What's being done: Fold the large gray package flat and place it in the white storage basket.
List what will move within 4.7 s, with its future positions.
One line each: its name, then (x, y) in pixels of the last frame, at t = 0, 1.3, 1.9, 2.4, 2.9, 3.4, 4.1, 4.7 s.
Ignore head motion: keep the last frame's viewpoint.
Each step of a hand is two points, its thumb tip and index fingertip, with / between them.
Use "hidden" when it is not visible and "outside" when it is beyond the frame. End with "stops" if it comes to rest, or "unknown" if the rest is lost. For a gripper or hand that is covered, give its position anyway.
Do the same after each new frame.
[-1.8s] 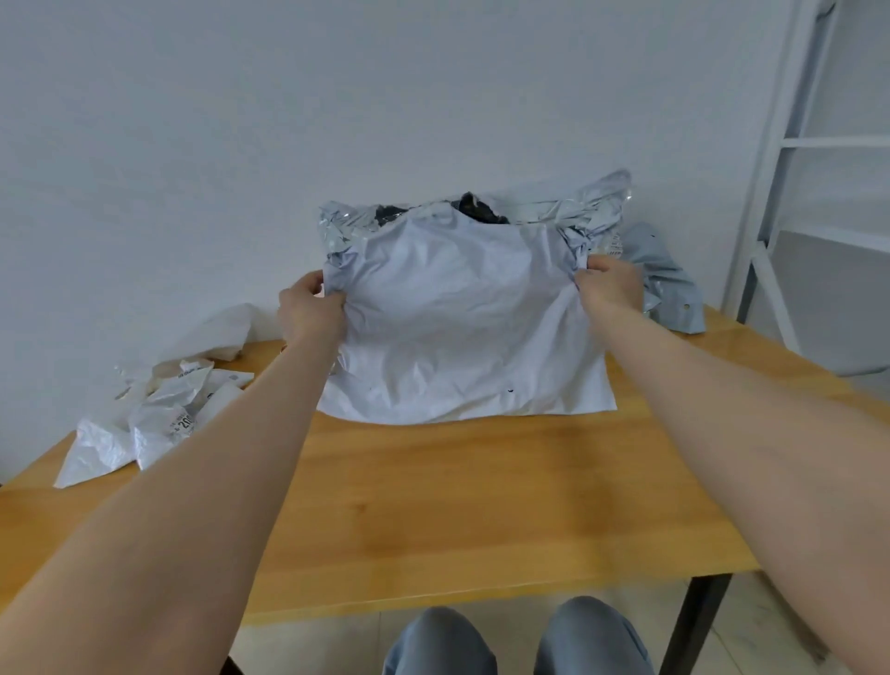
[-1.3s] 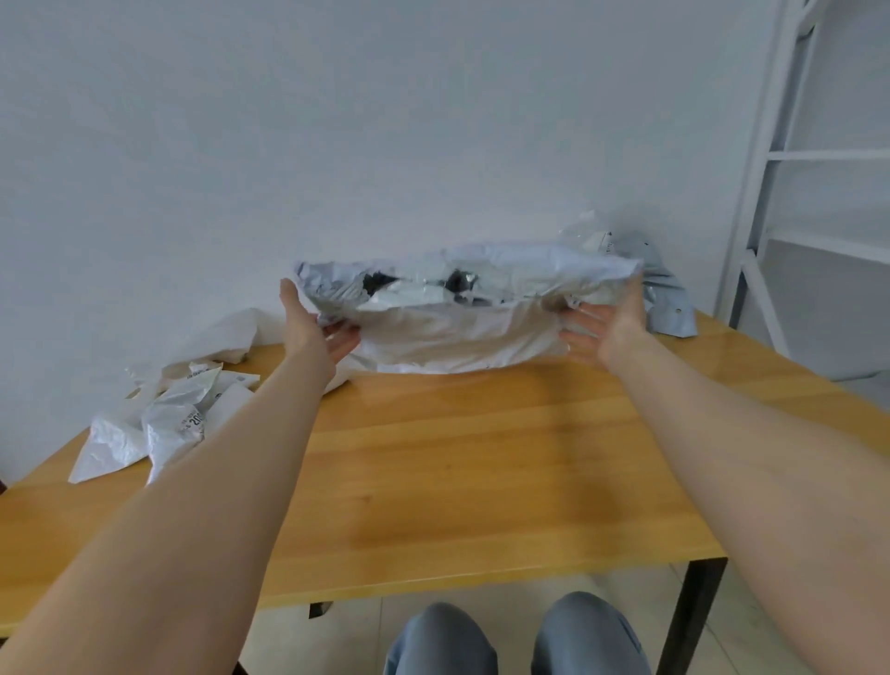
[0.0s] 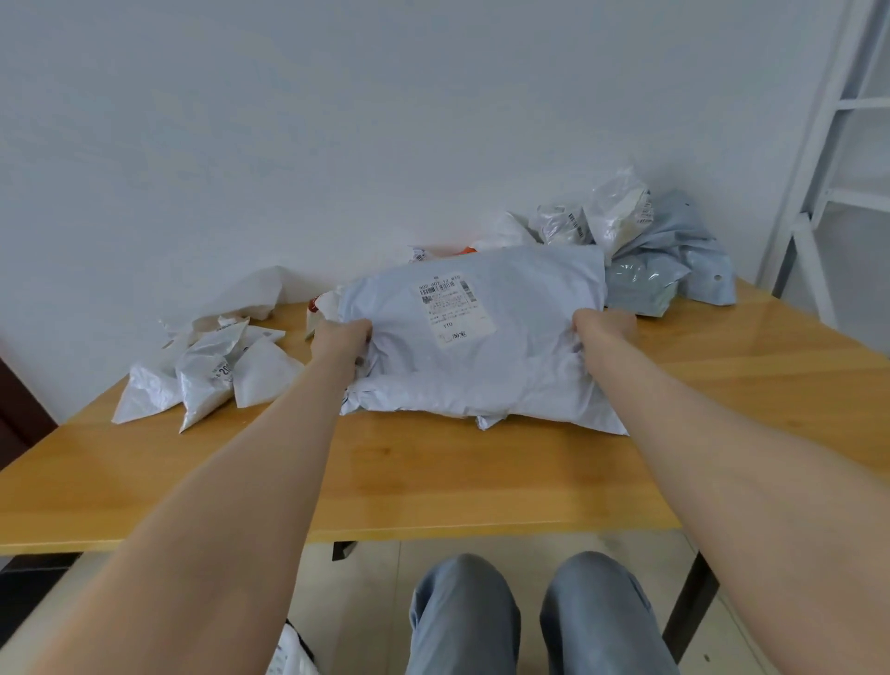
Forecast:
large gray plastic mailer: (476, 335) outside outside outside outside outside outside outside
left hand: (366, 335)/(362, 339) outside outside outside outside outside outside outside
right hand: (584, 329)/(582, 324) (122, 456)/(111, 457) (80, 653)/(76, 668) outside outside outside outside outside

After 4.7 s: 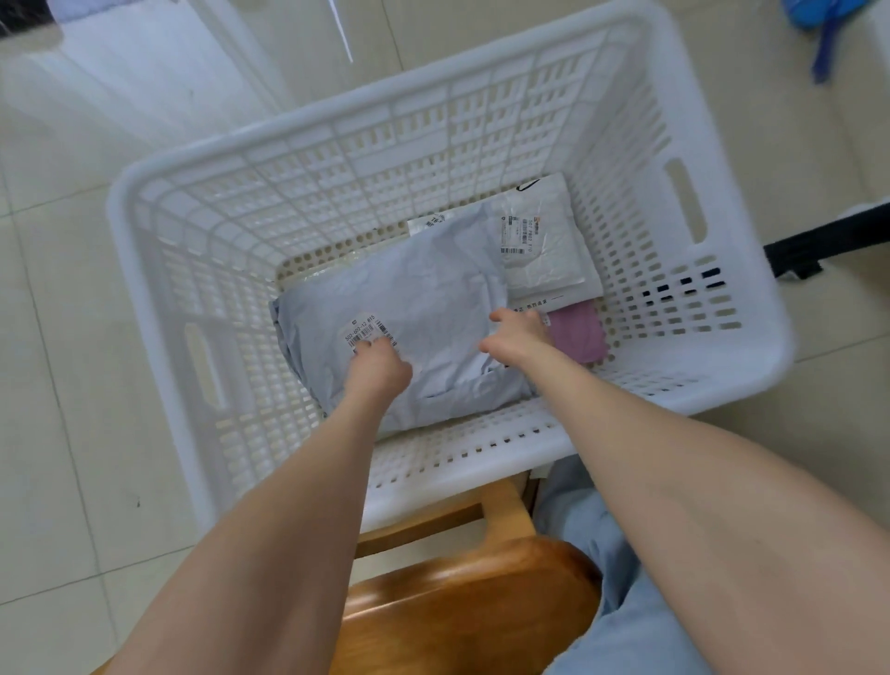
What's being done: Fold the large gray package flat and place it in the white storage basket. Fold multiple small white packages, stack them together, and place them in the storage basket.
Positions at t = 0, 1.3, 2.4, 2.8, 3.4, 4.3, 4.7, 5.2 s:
large gray plastic mailer: (406, 323) outside hidden hidden hidden hidden hidden hidden

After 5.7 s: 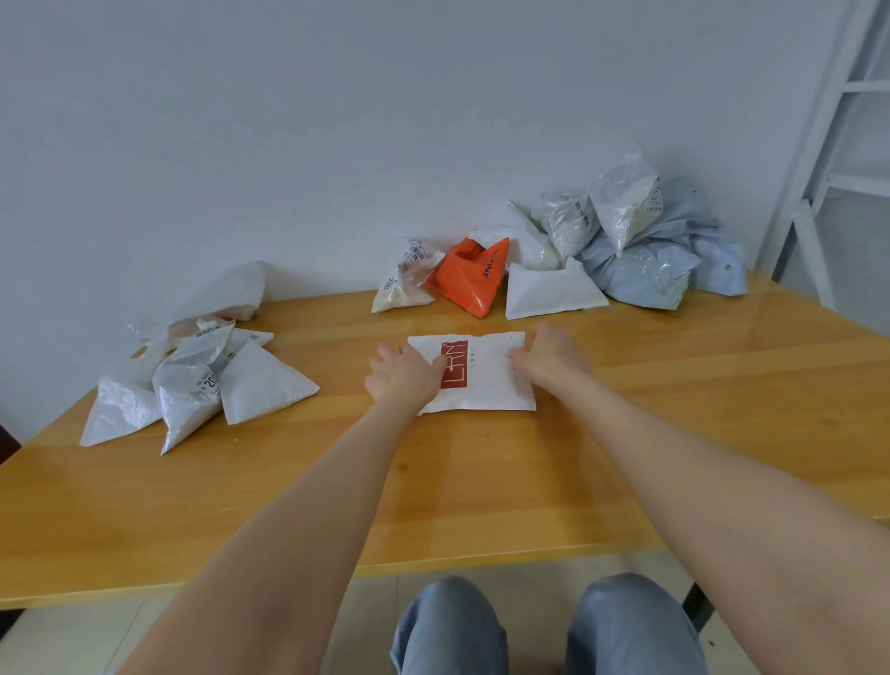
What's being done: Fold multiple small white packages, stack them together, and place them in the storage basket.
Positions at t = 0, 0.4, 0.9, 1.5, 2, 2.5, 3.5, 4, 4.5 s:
small white package with red logo: (473, 372) (470, 373) (466, 378) (467, 380) (467, 382) (466, 381) (484, 386) stops
left hand: (435, 352)/(400, 349) (450, 364)/(454, 339) (461, 363)/(458, 341) (464, 372)/(456, 349) (464, 373)/(456, 351) (464, 373)/(456, 350) (461, 363)/(453, 362) (474, 375)/(465, 350) (472, 376)/(465, 351)
right hand: (514, 347)/(532, 339) (474, 357)/(475, 335) (473, 343)/(477, 314) (475, 363)/(476, 338) (475, 367)/(478, 345) (474, 367)/(478, 347) (486, 376)/(489, 350) (480, 356)/(492, 324) (479, 370)/(492, 342)

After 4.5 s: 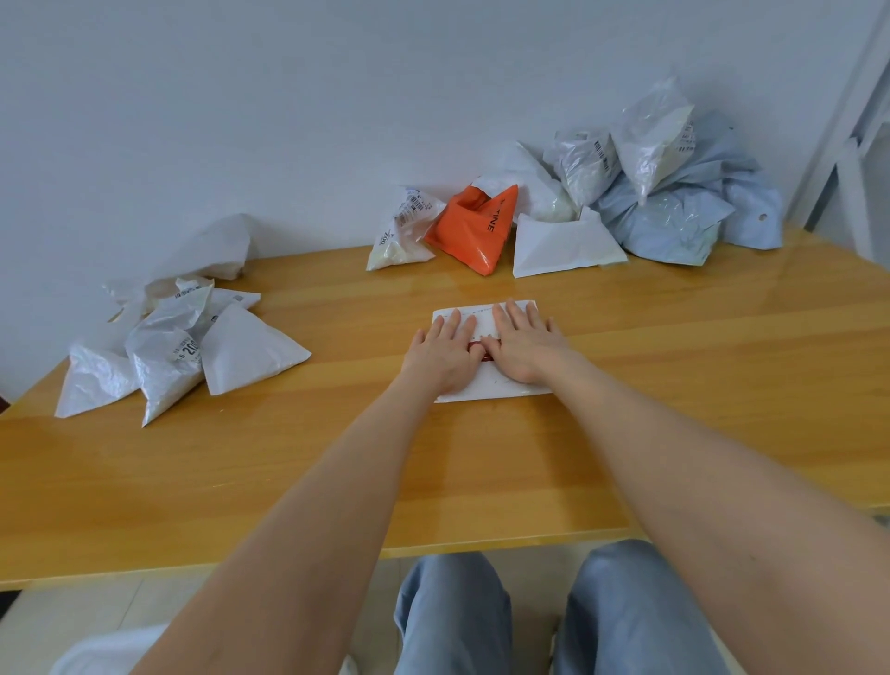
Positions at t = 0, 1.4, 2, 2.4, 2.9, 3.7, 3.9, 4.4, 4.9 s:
small white package with red logo: (488, 352) (491, 343) (517, 289) (573, 319) (730, 336) (762, 337) stops
left hand: (476, 340)/(469, 313) (509, 398)/(497, 337) (464, 254)/(472, 259) (522, 313)/(515, 294) (608, 310)/(612, 291) (428, 325)/(426, 300) (399, 301)/(387, 275) (391, 244)/(375, 227) (405, 260)/(376, 269)
right hand: (484, 334)/(498, 303) (544, 321)/(539, 306) (562, 243)/(610, 239) (670, 289)/(690, 269) (682, 333)/(664, 316) (467, 314)/(469, 281) (439, 291)/(446, 254) (398, 246)/(419, 228) (418, 282)/(416, 289)

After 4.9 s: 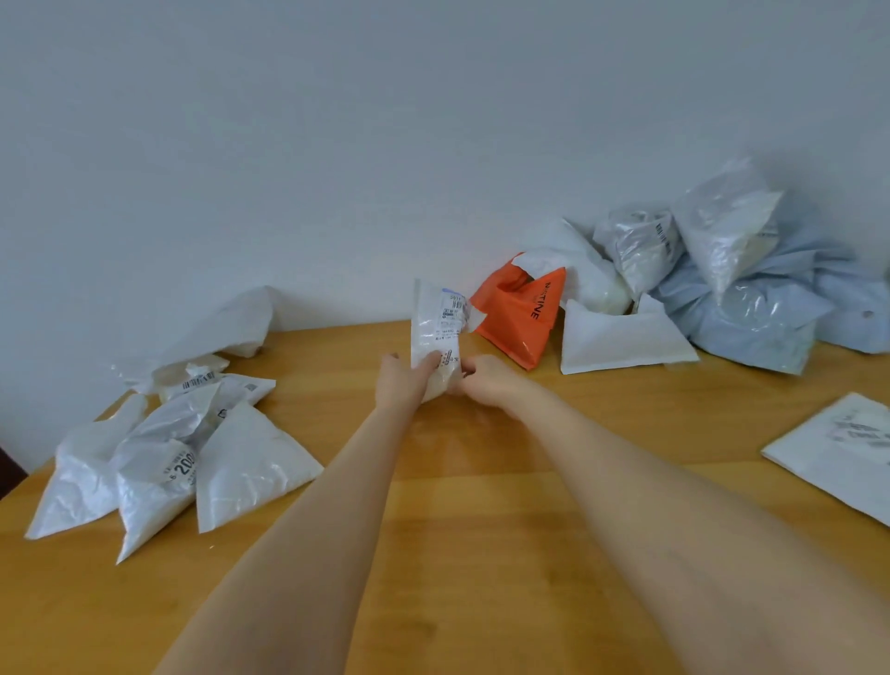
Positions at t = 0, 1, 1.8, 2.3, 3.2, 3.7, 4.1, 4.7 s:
small glossy white package with 007 label: (441, 335) (600, 389) (549, 444) (547, 439) (542, 448) (543, 449) (542, 452) (533, 452)
left hand: (437, 354)/(404, 358) (517, 354)/(488, 324) (519, 364)/(503, 385) (486, 353)/(465, 380) (468, 422)/(443, 411) (483, 419)/(463, 384) (525, 414)/(513, 375) (526, 443)/(518, 409)
right hand: (451, 382)/(449, 387) (641, 418)/(624, 402) (579, 420)/(578, 438) (609, 373)/(606, 380) (617, 400)/(615, 416) (592, 394)/(603, 355) (557, 413)/(553, 376) (547, 432)/(546, 400)

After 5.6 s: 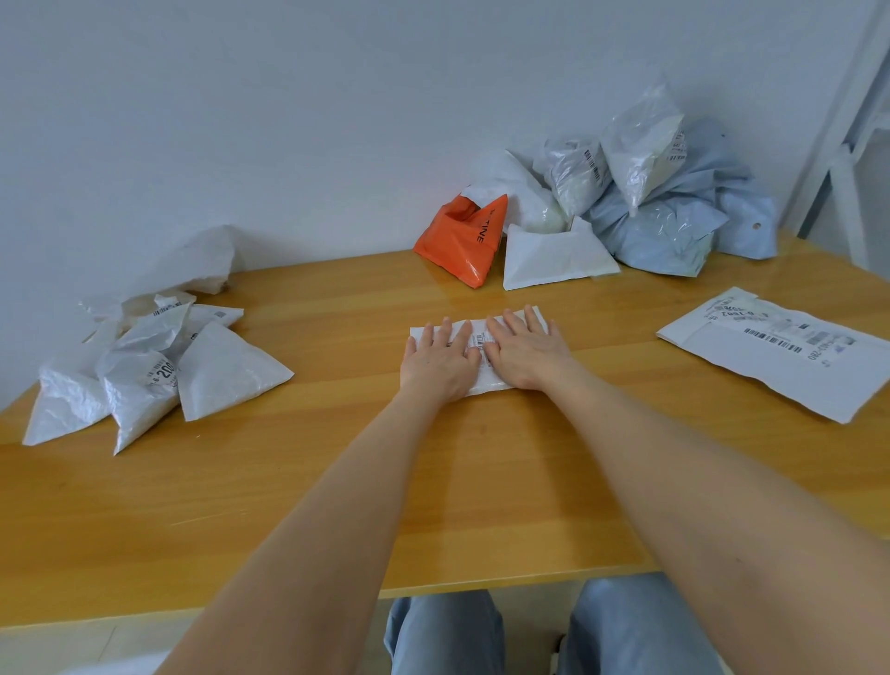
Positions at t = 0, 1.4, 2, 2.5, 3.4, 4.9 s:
small glossy white package with 007 label: (478, 352) (469, 355) (467, 356) (466, 356) (479, 365) (772, 322)
left hand: (471, 345)/(465, 318) (463, 346)/(449, 318) (458, 344)/(448, 318) (459, 344)/(449, 320) (434, 364)/(435, 337) (737, 335)/(721, 312)
right hand: (488, 338)/(490, 312) (488, 344)/(504, 324) (467, 341)/(478, 313) (467, 341)/(479, 314) (500, 352)/(535, 322) (774, 317)/(777, 286)

